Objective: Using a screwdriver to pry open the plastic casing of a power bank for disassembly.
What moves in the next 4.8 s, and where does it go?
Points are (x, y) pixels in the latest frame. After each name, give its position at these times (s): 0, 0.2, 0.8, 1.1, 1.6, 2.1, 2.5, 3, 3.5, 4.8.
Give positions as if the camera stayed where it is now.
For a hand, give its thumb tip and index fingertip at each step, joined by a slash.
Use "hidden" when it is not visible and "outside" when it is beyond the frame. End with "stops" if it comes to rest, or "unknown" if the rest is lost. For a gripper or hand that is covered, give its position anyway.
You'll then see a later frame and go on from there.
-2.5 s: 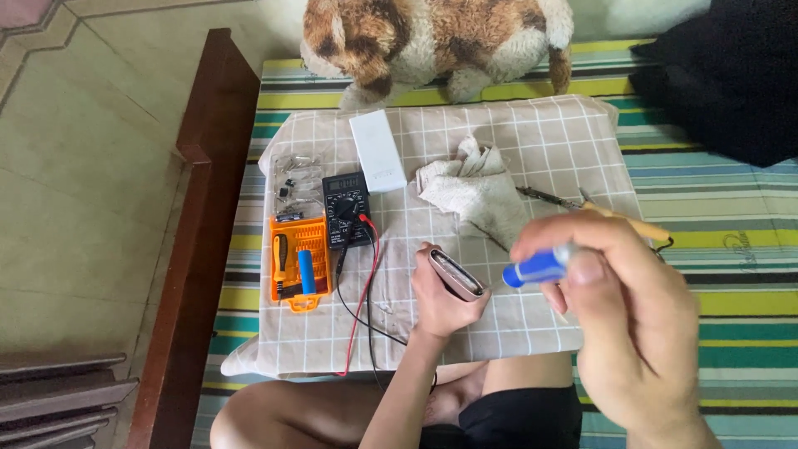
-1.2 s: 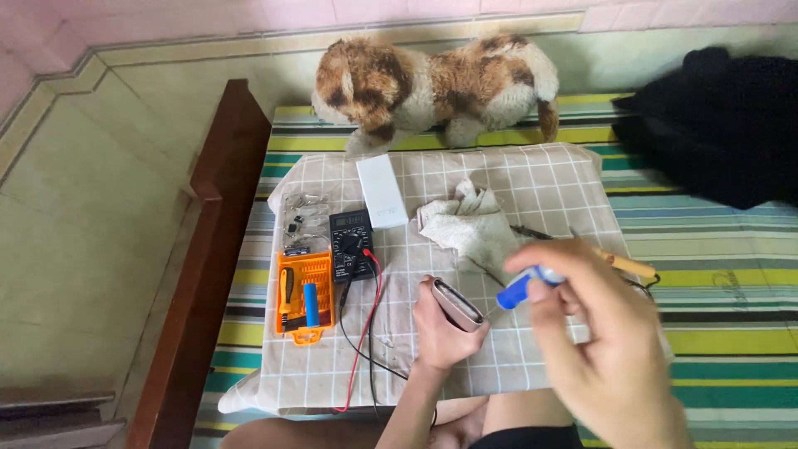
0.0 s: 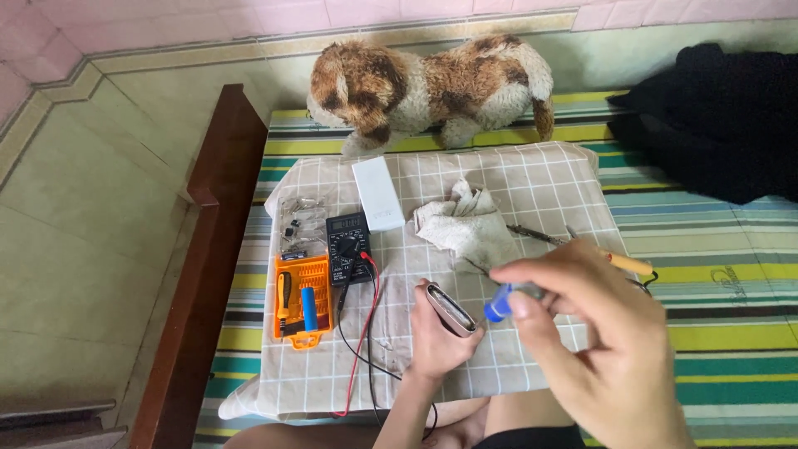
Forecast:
blue and gray screwdriver: (505, 303) (508, 306) (492, 320) (506, 307) (506, 304) (515, 307) (504, 305) (525, 311) (544, 303) (519, 284)
right hand: (519, 299)/(497, 274) (501, 295)/(508, 281) (493, 311)/(497, 276) (529, 302)/(494, 276) (533, 295)/(508, 281) (534, 285)/(528, 281) (522, 295)/(499, 278) (550, 309)/(545, 303) (553, 304)/(583, 279) (535, 286)/(538, 255)

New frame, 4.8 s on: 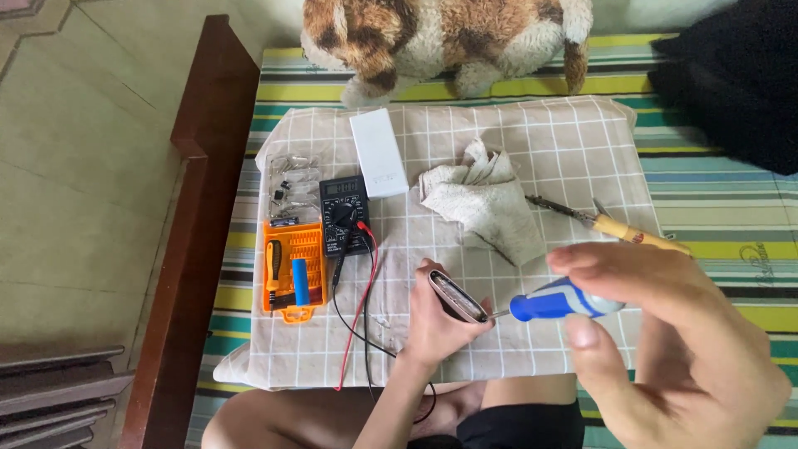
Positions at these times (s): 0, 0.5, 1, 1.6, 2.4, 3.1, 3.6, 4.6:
blue and gray screwdriver: (549, 302) (553, 316) (545, 318) (548, 317) (540, 314) (552, 327) (541, 335) (539, 319)
right hand: (571, 306)/(580, 266) (569, 325)/(573, 295) (529, 342)/(549, 293) (556, 326)/(568, 271) (557, 318)/(553, 277) (562, 342)/(597, 279) (545, 346)/(564, 302) (591, 316)/(517, 294)

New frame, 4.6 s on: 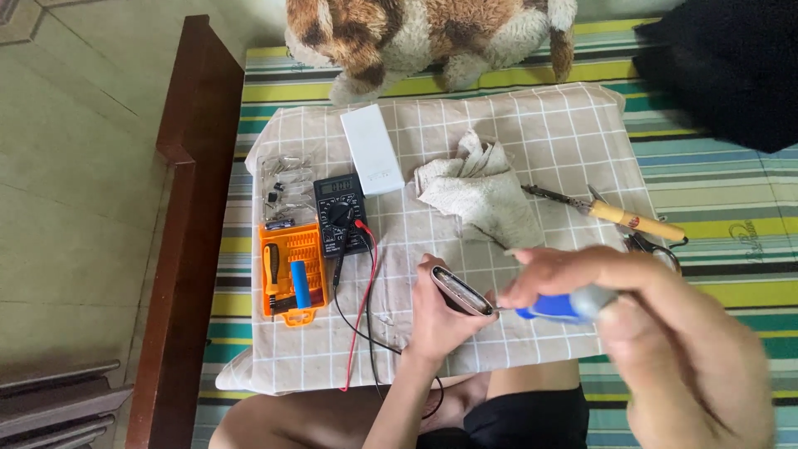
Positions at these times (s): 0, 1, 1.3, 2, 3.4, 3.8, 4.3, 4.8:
blue and gray screwdriver: (554, 308) (562, 307) (566, 331) (575, 306) (542, 311) (566, 325) (554, 317) (548, 322)
right hand: (609, 303)/(528, 285) (602, 309)/(563, 265) (590, 309)/(605, 357) (616, 291)/(554, 316) (607, 325)/(546, 335) (649, 349)/(579, 344) (639, 351)/(571, 342) (624, 352)/(559, 352)

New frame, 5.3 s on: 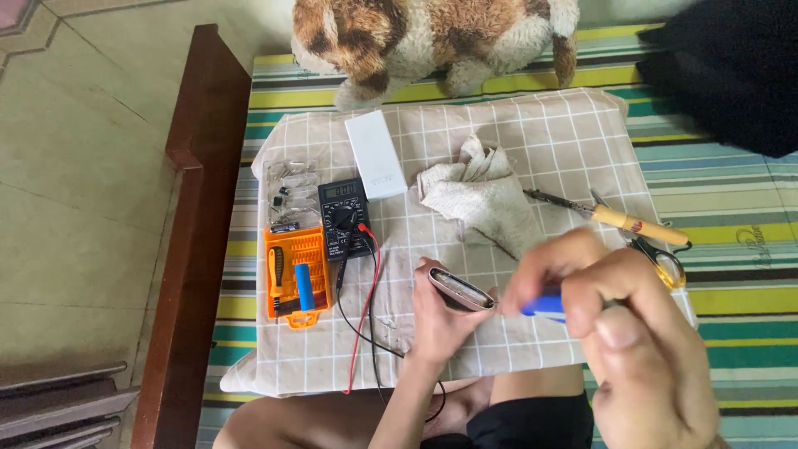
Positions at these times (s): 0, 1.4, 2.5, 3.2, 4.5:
blue and gray screwdriver: (546, 307) (550, 298) (564, 297) (548, 308) (585, 320)
right hand: (611, 319)/(568, 338) (582, 296)/(567, 255) (645, 302)/(589, 308) (589, 328)/(566, 249) (629, 315)/(564, 308)

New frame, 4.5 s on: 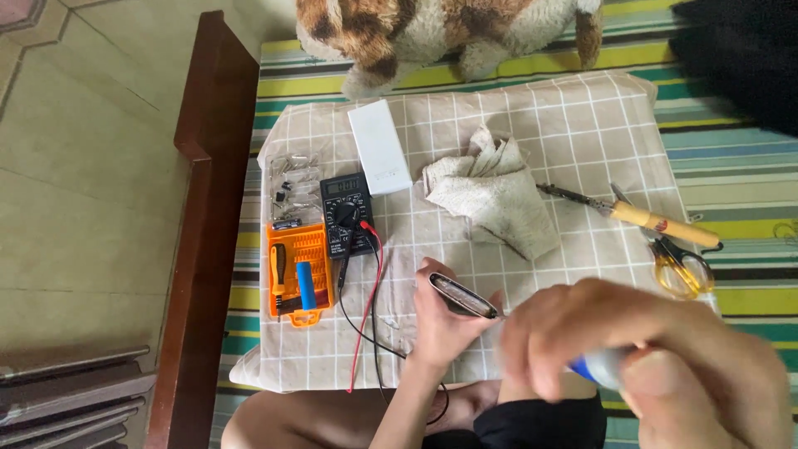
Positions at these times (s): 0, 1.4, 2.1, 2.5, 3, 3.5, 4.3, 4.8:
pale pink power bank: (463, 297) hidden (530, 404) (519, 403) (543, 435) (548, 427) (439, 320) (479, 315)
blue and gray screwdriver: (583, 365) (595, 374) (604, 378) (706, 414) outside outside (605, 340) (693, 313)
right hand: (634, 370)/(561, 343) (566, 352)/(558, 360) (564, 368)/(564, 380) (608, 402)/(603, 404) (594, 393)/(568, 396) (589, 374)/(578, 391) (611, 327)/(575, 307) (713, 293)/(695, 343)

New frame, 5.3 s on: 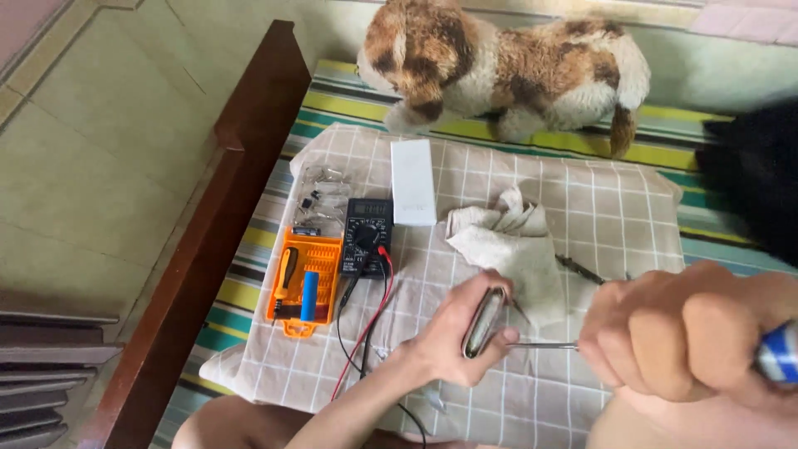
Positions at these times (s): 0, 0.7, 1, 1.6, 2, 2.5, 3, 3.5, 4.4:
pale pink power bank: (483, 322) (458, 285) (458, 287) (459, 288) (458, 287) (459, 283) (461, 288) stops
blue and gray screwdriver: (767, 353) (566, 291) (569, 285) (517, 303) (536, 296) (511, 276) (542, 281) (478, 274) (501, 266)
left hand: (510, 339)/(510, 311) (484, 285)/(471, 275) (475, 293)/(469, 277) (473, 296)/(469, 272) (473, 295)/(467, 270) (472, 327)/(476, 269) (471, 291)/(463, 268) (473, 303)/(463, 269) (469, 303)/(460, 271)
right hand: (762, 361)/(730, 392) (566, 266)/(564, 336) (557, 255)/(565, 330) (503, 310)/(548, 335) (524, 266)/(539, 340) (552, 248)/(539, 266) (535, 246)/(557, 323) (500, 233)/(504, 279) (524, 237)/(533, 280)

